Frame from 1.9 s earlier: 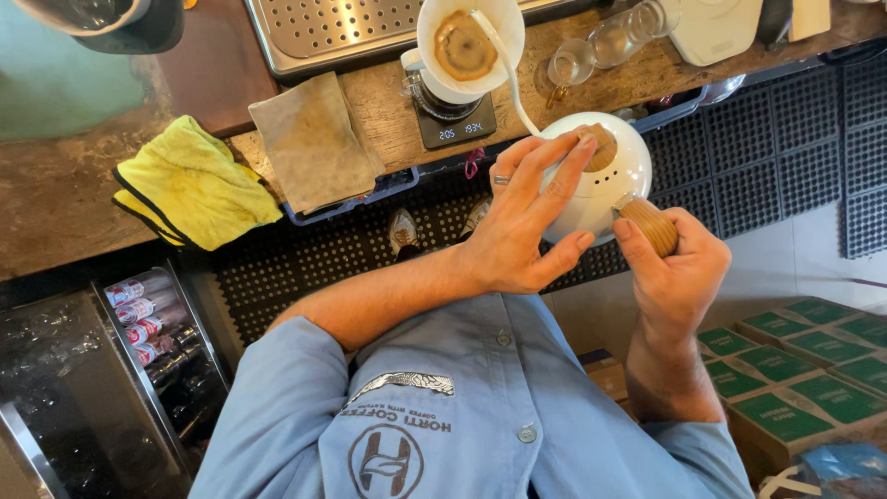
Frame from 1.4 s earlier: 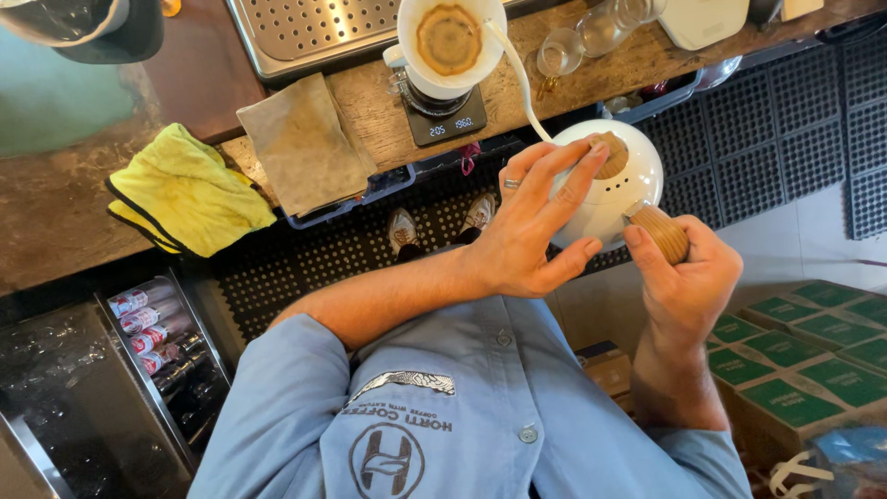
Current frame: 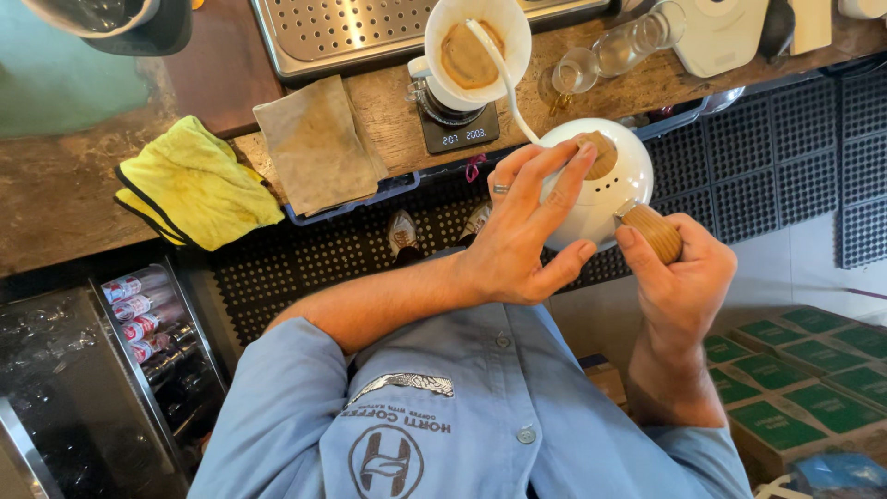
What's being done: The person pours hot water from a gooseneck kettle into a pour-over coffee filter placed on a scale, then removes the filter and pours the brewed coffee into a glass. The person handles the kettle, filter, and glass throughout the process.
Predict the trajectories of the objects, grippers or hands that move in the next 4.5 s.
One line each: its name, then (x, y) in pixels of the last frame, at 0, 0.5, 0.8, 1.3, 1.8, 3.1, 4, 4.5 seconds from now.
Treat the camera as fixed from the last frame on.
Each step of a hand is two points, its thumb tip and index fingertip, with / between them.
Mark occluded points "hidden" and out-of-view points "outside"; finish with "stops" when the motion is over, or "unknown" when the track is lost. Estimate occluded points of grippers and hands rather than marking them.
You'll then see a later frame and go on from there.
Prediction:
white gooseneck kettle: (599, 183) (626, 180) (639, 193) (639, 220) (618, 214) (640, 196) (617, 208) (624, 197)
left hand: (588, 248)/(583, 153) (612, 243)/(615, 146) (620, 254)/(631, 158) (621, 285)/(632, 188) (604, 280)/(604, 185) (629, 260)/(637, 164) (608, 275)/(608, 180) (617, 262)/(617, 163)
right hand: (626, 227)/(638, 241) (645, 221)/(658, 235) (655, 234)/(669, 250) (660, 258)/(673, 273) (643, 253)/(655, 264) (663, 237)/(675, 249) (643, 248)/(657, 260) (649, 236)/(659, 243)

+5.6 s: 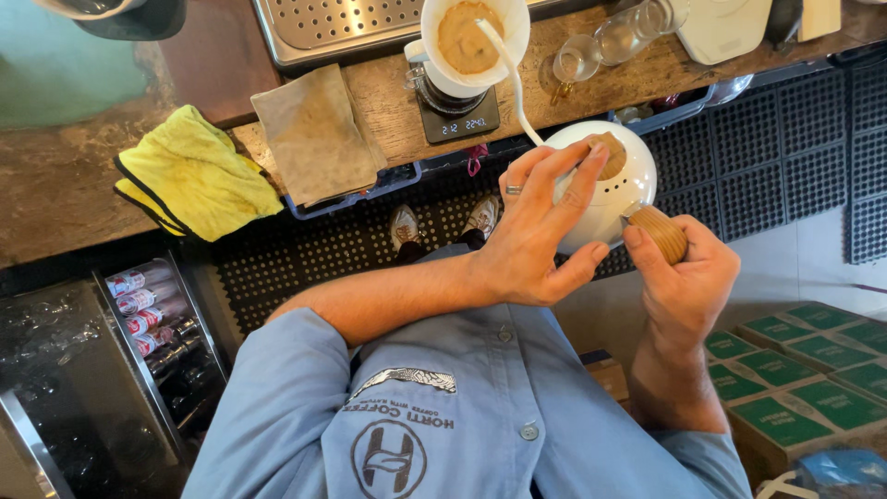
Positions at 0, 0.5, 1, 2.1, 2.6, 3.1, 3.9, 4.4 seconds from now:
white gooseneck kettle: (601, 187) (601, 162) (617, 208) outside stops
clear glass carafe: (633, 30) (633, 30) (633, 30) (633, 30) (635, 31) (660, 40) (622, 16) outside
left hand: (599, 252)/(596, 152) (630, 283)/(664, 198) (566, 287)/(594, 263) (601, 202)/(601, 196) (512, 230)/(510, 227) (512, 216)/(511, 211) (654, 64)/(622, 10) (572, 140)/(571, 125)
right hand: (633, 227)/(644, 238) (645, 249)/(649, 245) (689, 258)/(668, 283) outside (671, 62)/(725, 3) (677, 56)/(703, 13) (673, 48)/outside outside

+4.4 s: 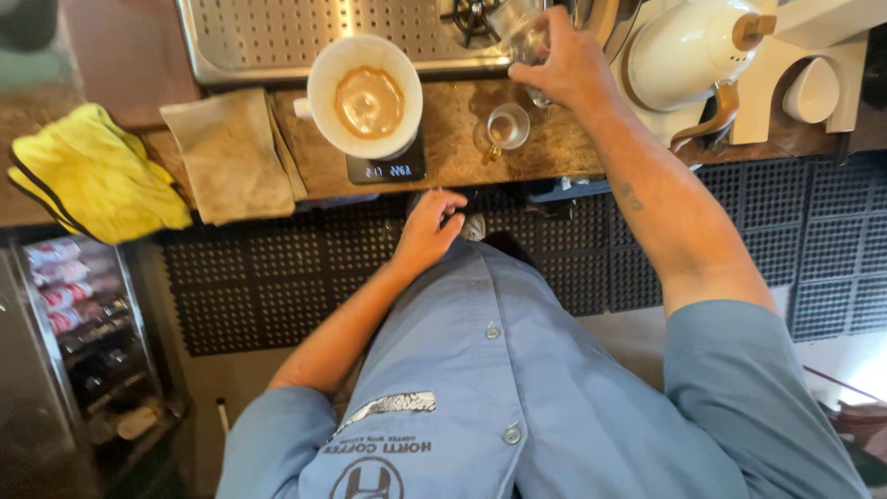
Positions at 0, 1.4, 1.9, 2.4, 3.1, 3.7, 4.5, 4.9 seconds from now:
clear glass carafe: (524, 35) hidden hidden hidden (522, 130) (527, 125) (543, 118) (544, 104)
small glass cup with amber handle: (506, 128) (476, 123) (471, 126) (465, 112) (456, 21) hidden hidden (490, 137)
left hand: (462, 218)/(462, 203) (477, 151)/(456, 130) (474, 153)/(466, 149) (460, 140)/(457, 140) (452, 47)/(447, 39) unknown

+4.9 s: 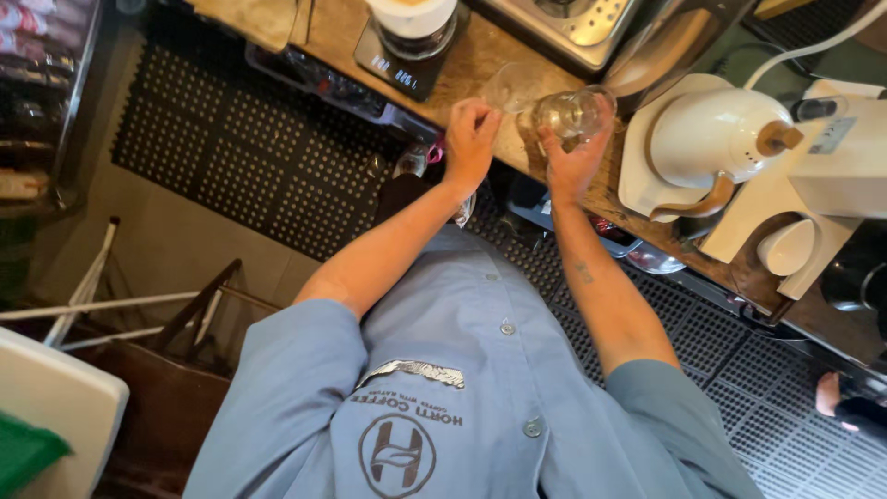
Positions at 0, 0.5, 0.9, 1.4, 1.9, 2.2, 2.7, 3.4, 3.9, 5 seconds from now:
clear glass carafe: (568, 118) (442, 358) stops
small glass cup with amber handle: (513, 89) (398, 341) stops
small glass cup with amber handle: hidden hidden hidden hidden hidden hidden outside outside (231, 360) (211, 187)
folded tan cloth: (256, 19) (256, 19) (256, 19) (256, 19) (256, 19) (256, 19) (256, 19) (256, 19) (207, 109) (123, 106)
left hand: (497, 112)/(489, 113) (481, 155)/(473, 135) (284, 237)/(292, 232) (23, 402)/(32, 396) outside outside outside (47, 359)/(51, 306) (210, 190)/(216, 167) (82, 125)/outside
right hand: (538, 127)/(598, 97) (526, 200)/(559, 189) (349, 225)/(353, 224) outside outside outside outside (53, 347)/(89, 301) (242, 344)/(276, 317) (221, 190)/(243, 163)

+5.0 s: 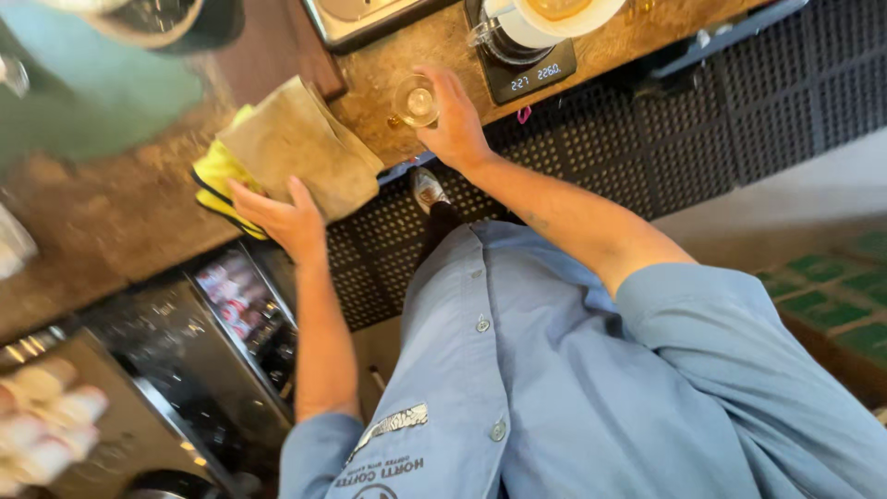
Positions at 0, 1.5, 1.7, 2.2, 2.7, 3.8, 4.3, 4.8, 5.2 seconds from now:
small glass cup with amber handle: (417, 101) (498, 149) stops
folded tan cloth: (302, 150) (382, 203) stops
white pour-over dripper with coffee filter: (561, 12) (621, 89) (611, 88) (613, 73) (618, 74) (622, 65) stops
left hand: (294, 179)/(231, 179) (558, 109)/(548, 97) (549, 104)/(541, 93) (544, 97)/(542, 83) (550, 93)/(549, 73) (557, 86)/(556, 68) (550, 85)/(551, 73) (508, 162)/(509, 149) (522, 176)/(524, 171)
right hand: (418, 125)/(418, 69) (613, 105)/(622, 49) (605, 107)/(632, 30) (606, 97)/(647, 11) (610, 104)/(659, 11) (607, 99)/(667, 4) (601, 97)/(661, 3) (683, 117)/(704, 102) (650, 147)/(650, 145)

